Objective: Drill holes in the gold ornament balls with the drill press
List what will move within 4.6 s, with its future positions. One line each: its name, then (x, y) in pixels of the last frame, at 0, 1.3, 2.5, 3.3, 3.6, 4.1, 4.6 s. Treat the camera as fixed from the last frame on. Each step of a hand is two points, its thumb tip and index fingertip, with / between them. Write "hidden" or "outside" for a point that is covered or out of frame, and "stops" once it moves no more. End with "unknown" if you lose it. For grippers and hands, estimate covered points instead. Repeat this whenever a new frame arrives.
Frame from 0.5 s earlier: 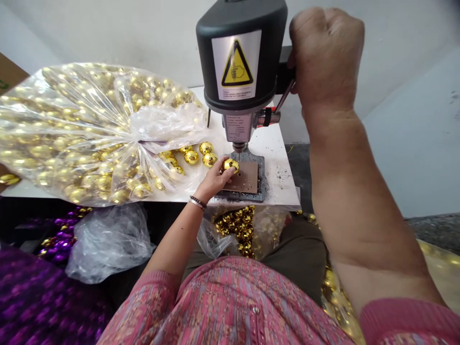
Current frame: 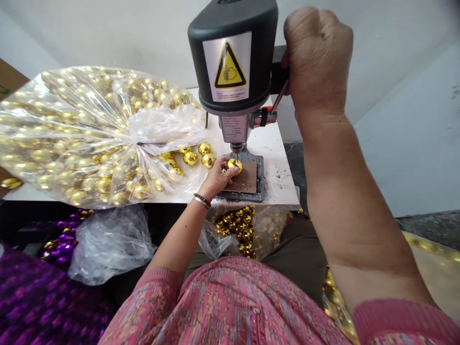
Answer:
drill press lever with red knob: (284, 89) (283, 137) (286, 115) (283, 119) (288, 102) hidden hidden
gold ornament ball: (208, 160) (208, 160) (209, 161) (213, 168) (218, 169) (230, 170) (240, 169)
left hand: (238, 168)/(232, 160) (246, 178)/(243, 166) (206, 162)/(207, 156) (215, 170)/(212, 163) (223, 174)/(220, 160) (236, 176)/(232, 162) (243, 179)/(242, 163)
right hand: (301, 10)/(289, 48) (276, 144)/(271, 147) (288, 88)/(289, 110) (286, 95)/(286, 117) (293, 62)/(292, 90) unknown

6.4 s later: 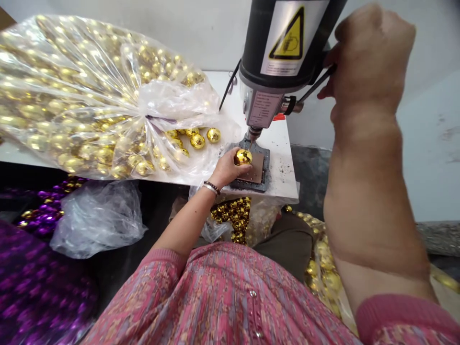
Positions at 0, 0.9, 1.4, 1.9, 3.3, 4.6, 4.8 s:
drill press lever with red knob: (325, 77) (330, 61) stops
gold ornament ball: hidden hidden hidden hidden (235, 156) (245, 157) (247, 158)
left hand: (249, 167)/(246, 154) (226, 236)/(228, 235) (206, 241)/(212, 242) (181, 139)/(183, 129) (237, 162)/(234, 146) (247, 164)/(248, 153) (248, 167)/(249, 154)
right hand: (350, 18)/(342, 46) (237, 230)/(240, 220) (282, 231)/(288, 228) (283, 239)/(282, 238) (282, 239)/(278, 237) stops

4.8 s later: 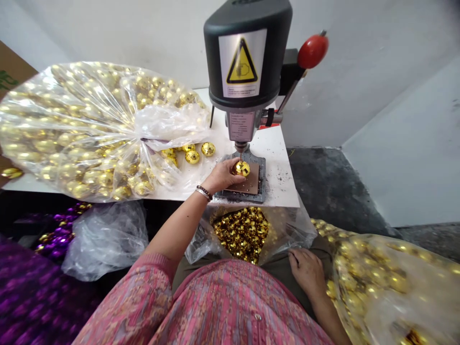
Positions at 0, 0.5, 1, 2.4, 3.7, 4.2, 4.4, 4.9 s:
drill press lever with red knob: (298, 75) (298, 75) (294, 80) (282, 141) hidden hidden hidden (299, 85)
gold ornament ball: (193, 156) (193, 156) (193, 156) (193, 156) (210, 161) (230, 168) (234, 168) (244, 170)
left hand: (244, 179)/(245, 166) (245, 180)/(246, 164) (245, 180)/(246, 164) (246, 180)/(247, 165) (212, 163)/(215, 157) (235, 168)/(227, 162) (241, 171)/(233, 163) (246, 179)/(245, 164)
right hand: (290, 250)/(287, 251) (312, 153)/(306, 158) (294, 3)/(298, 64) (285, 148)/(284, 151) unknown

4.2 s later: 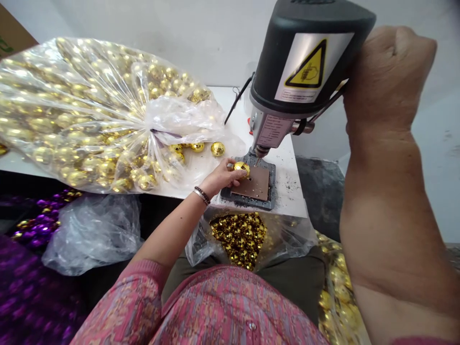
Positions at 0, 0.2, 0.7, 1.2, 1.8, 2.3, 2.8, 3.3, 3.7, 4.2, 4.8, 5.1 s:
drill press lever with red knob: hidden hidden (338, 95) (321, 144) (314, 150) (336, 112) (336, 117) (333, 117) (328, 111) (330, 109) (320, 144) (315, 148)
gold ornament ball: (241, 171) (245, 170) (253, 174) (253, 173) (253, 173) (251, 183) hidden hidden hidden hidden hidden hidden
gold ornament ball: (217, 149) (217, 149) (217, 149) (217, 149) (217, 149) (217, 149) (218, 149) (226, 156) (246, 171) (252, 172) stops
left hand: (247, 171)/(238, 164) (252, 174)/(243, 165) (255, 183)/(254, 168) (255, 183)/(253, 167) (256, 184)/(255, 169) (254, 197)/(256, 175) (219, 144)/(219, 143) (229, 158)/(228, 151) (249, 177)/(246, 168) (254, 182)/(255, 166) stops

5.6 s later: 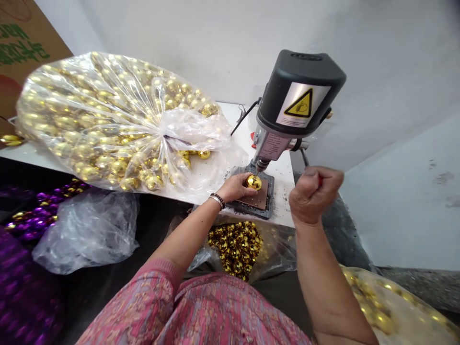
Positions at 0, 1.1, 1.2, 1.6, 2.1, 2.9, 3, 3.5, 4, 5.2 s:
drill press lever with red knob: (307, 165) (321, 141) (321, 142) (317, 145) (320, 125) (322, 125) (323, 131) (311, 161) (301, 170) (318, 147)
gold ornament ball: (204, 153) (211, 155) (211, 155) (226, 179) (242, 180) (252, 183) (252, 183) (253, 184) (253, 184) hidden
right hand: (309, 168)/(306, 173) (339, 123)/(332, 138) (340, 121)/(332, 138) (336, 121)/(330, 139) (341, 86)/(327, 105) (338, 87)/(340, 108) (334, 101)/(343, 120) (306, 161)/(305, 167) (298, 174)/(296, 177) (332, 130)/(331, 145)

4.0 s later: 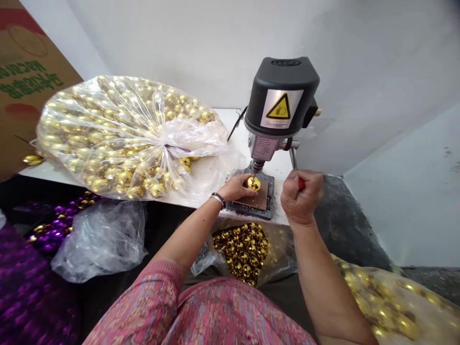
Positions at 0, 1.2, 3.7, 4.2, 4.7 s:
drill press lever with red knob: (296, 169) (307, 145) hidden (309, 141) (308, 141)
gold ornament ball: hidden hidden hidden (197, 165) (229, 183)
left hand: (257, 194)/(256, 183) (197, 177)/(193, 164) (180, 176)/(184, 174) (200, 172)/(199, 164) (232, 190)/(232, 176)
right hand: (292, 173)/(292, 176) (318, 128)/(321, 143) unknown

